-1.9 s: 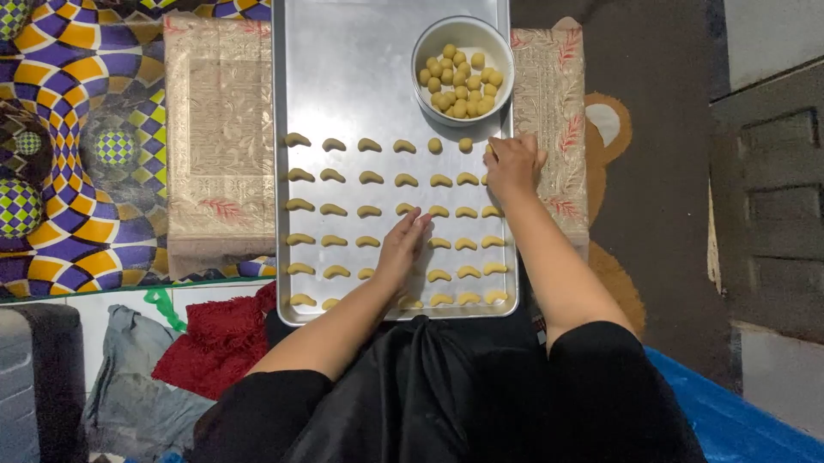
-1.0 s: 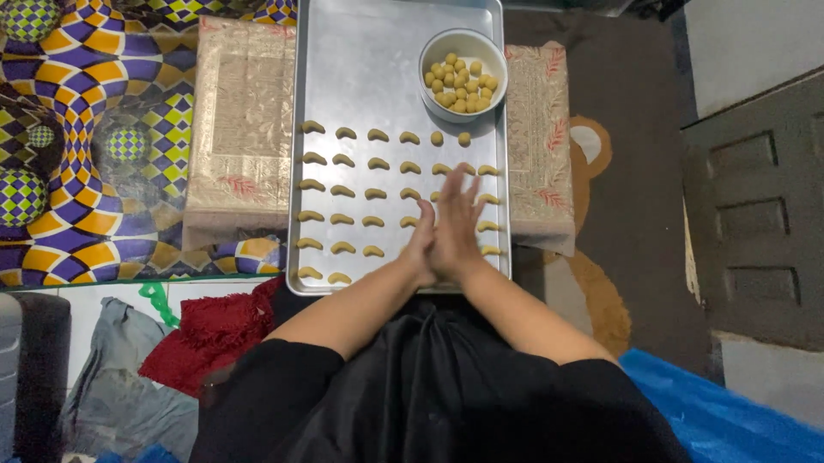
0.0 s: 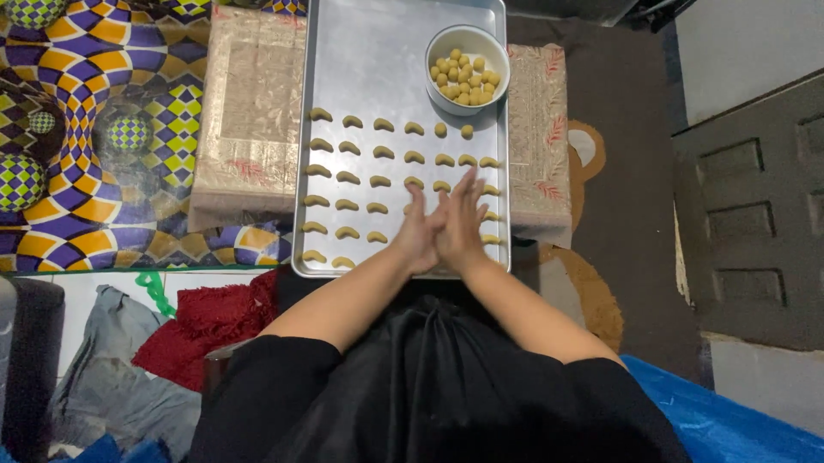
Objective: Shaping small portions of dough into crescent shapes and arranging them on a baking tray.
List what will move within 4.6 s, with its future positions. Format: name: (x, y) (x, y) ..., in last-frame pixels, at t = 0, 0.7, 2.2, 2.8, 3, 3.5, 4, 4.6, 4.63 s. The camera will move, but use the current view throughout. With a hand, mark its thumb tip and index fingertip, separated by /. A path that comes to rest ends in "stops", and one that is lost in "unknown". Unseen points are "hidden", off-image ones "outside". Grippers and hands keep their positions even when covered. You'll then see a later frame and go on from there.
left hand: (402, 180)/(463, 193) (391, 176)/(453, 184) (435, 185)/(455, 185) (391, 176)/(455, 182) (408, 188)/(461, 205) (399, 180)/(451, 187) (393, 177)/(443, 180) (402, 190)/(444, 184) (403, 186)/(448, 180)
right hand: (434, 209)/(472, 171) (396, 262)/(444, 192) (415, 237)/(452, 181) (400, 260)/(441, 192) (415, 214)/(458, 165) (397, 274)/(434, 186) (404, 277)/(435, 187) (425, 212)/(480, 166) (421, 228)/(469, 172)

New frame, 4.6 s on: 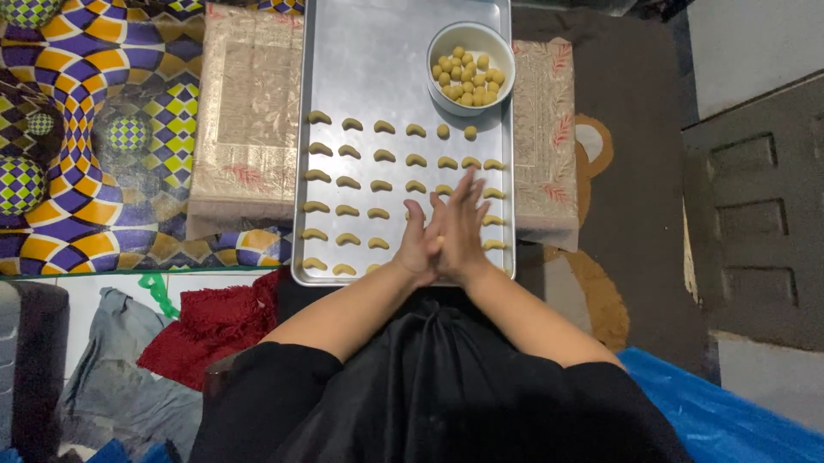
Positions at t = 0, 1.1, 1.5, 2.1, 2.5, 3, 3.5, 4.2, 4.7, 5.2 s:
small yellow dough piece: (440, 239) (438, 232) (437, 229) (446, 225) (452, 222) (492, 147) (487, 135) (493, 138) stops
small yellow dough piece: (470, 132) (470, 132) (470, 132) (470, 132) (470, 132) (470, 132) (470, 132) (435, 190) hidden hidden
left hand: (397, 195)/(445, 185) (393, 196)/(448, 193) (381, 193)/(439, 187) (437, 189)/(440, 182) (438, 184)/(425, 178) (440, 187)/(427, 183) (436, 188)/(426, 184) (409, 173)/(428, 183) (405, 174)/(448, 184) (388, 195)/(446, 199)
right hand: (418, 237)/(468, 176) (427, 228)/(468, 174) (435, 248)/(442, 220) (444, 241)/(442, 236) (452, 229)/(452, 218) (492, 154)/(495, 143) (490, 138)/(492, 130) (432, 197)/(437, 182) (406, 235)/(414, 182) (396, 289)/(422, 219)

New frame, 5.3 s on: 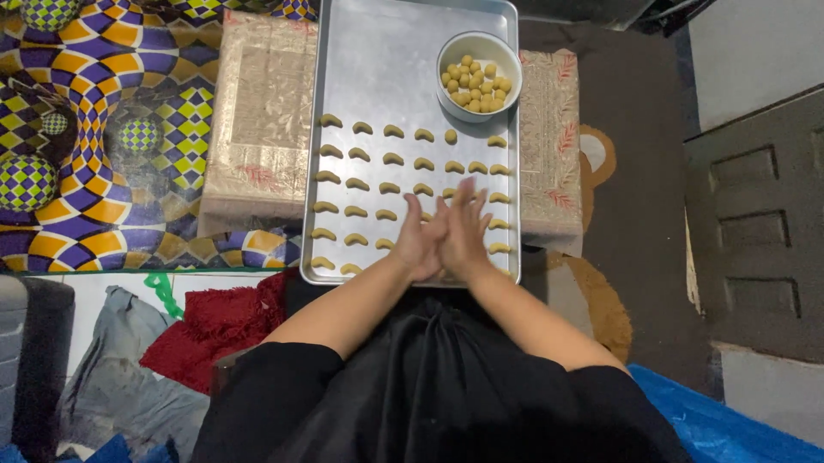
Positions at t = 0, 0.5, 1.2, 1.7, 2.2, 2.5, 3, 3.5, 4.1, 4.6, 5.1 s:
left hand: (398, 188)/(458, 197) (416, 200)/(470, 211) (405, 185)/(458, 186) (412, 198)/(458, 211) (419, 199)/(473, 216) (403, 191)/(460, 194) (406, 189)/(465, 200) (409, 196)/(459, 208) (416, 201)/(467, 220) (421, 186)/(474, 201) (419, 204)/(472, 222)
right hand: (442, 221)/(457, 183) (436, 221)/(474, 168) (417, 260)/(446, 202) (442, 230)/(472, 182) (430, 226)/(472, 175) (414, 268)/(451, 201) (429, 244)/(464, 193) (428, 237)/(468, 191) (422, 236)/(469, 182) (425, 235)/(463, 186) (425, 239)/(460, 187)

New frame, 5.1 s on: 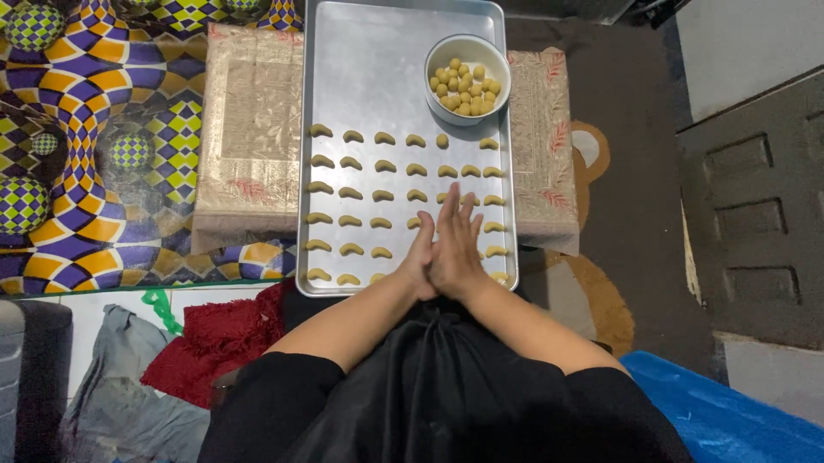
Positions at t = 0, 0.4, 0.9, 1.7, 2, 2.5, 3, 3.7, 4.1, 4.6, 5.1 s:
left hand: (412, 209)/(467, 226) (410, 213)/(458, 230) (414, 212)/(465, 228) (403, 204)/(452, 209) (399, 201)/(454, 208) (396, 199)/(455, 196) (402, 201)/(461, 192) (401, 207)/(448, 200) (403, 203)/(461, 193) (401, 205)/(456, 195) (403, 200)/(454, 196)
right hand: (419, 246)/(452, 191) (414, 243)/(464, 185) (415, 245)/(462, 188) (435, 233)/(467, 189) (408, 289)/(437, 215) (420, 277)/(444, 209) (418, 257)/(463, 195) (415, 294)/(443, 210) (422, 270)/(463, 197) (419, 284)/(447, 204) (422, 270)/(454, 198)

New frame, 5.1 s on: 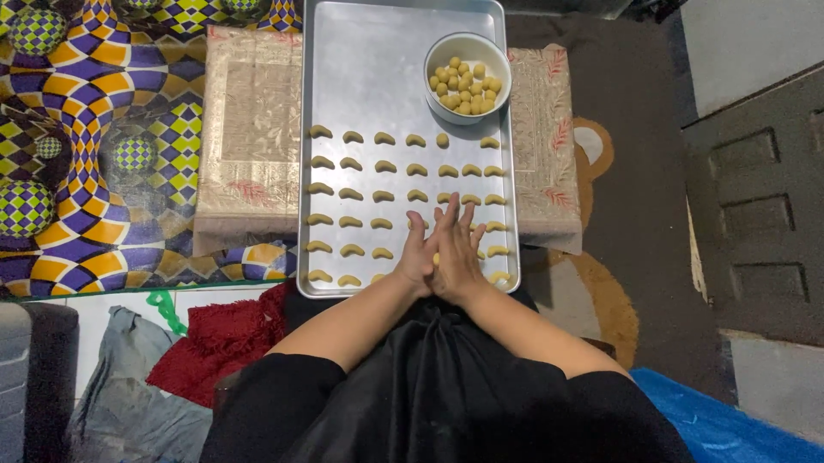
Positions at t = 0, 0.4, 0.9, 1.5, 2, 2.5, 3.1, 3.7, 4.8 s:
small yellow dough piece: (436, 257) (437, 247) (438, 241) (441, 248) (439, 237) hidden hidden hidden (436, 249)
left hand: (402, 201)/(454, 196) (386, 207)/(447, 201) (386, 205)/(435, 197) (427, 197)/(429, 192) (393, 196)/(439, 199) (397, 199)/(444, 199) (404, 208)/(462, 218) (397, 203)/(447, 200) (381, 209)/(445, 205)
right hand: (422, 271)/(454, 198) (465, 235)/(463, 182) (434, 250)/(436, 234) (436, 255)/(438, 243) (437, 244)/(440, 228) (401, 274)/(421, 212) (437, 231)/(464, 182) (404, 301)/(433, 212) (449, 243)/(452, 211)

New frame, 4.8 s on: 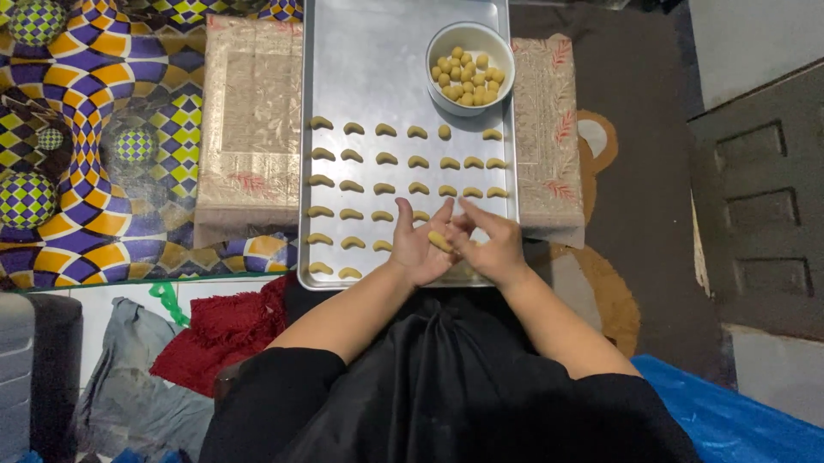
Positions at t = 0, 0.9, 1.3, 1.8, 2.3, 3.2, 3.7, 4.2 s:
small yellow dough piece: (439, 240) (443, 237) (445, 235) (471, 181) (466, 133) (474, 132) stops
left hand: (385, 201)/(449, 196) (437, 205)/(421, 186) (418, 195)/(408, 185) (419, 187)/(419, 185) (415, 180)/(414, 181) (400, 178)/(409, 184) (407, 189)/(460, 203) (345, 242)/(418, 245)
right hand: (453, 235)/(456, 203) (445, 245)/(443, 230) (449, 241)/(449, 227) (476, 184)/(478, 174) (469, 133)/(472, 126) (436, 154)/(439, 140) (412, 219)/(415, 169) (353, 350)/(373, 257)

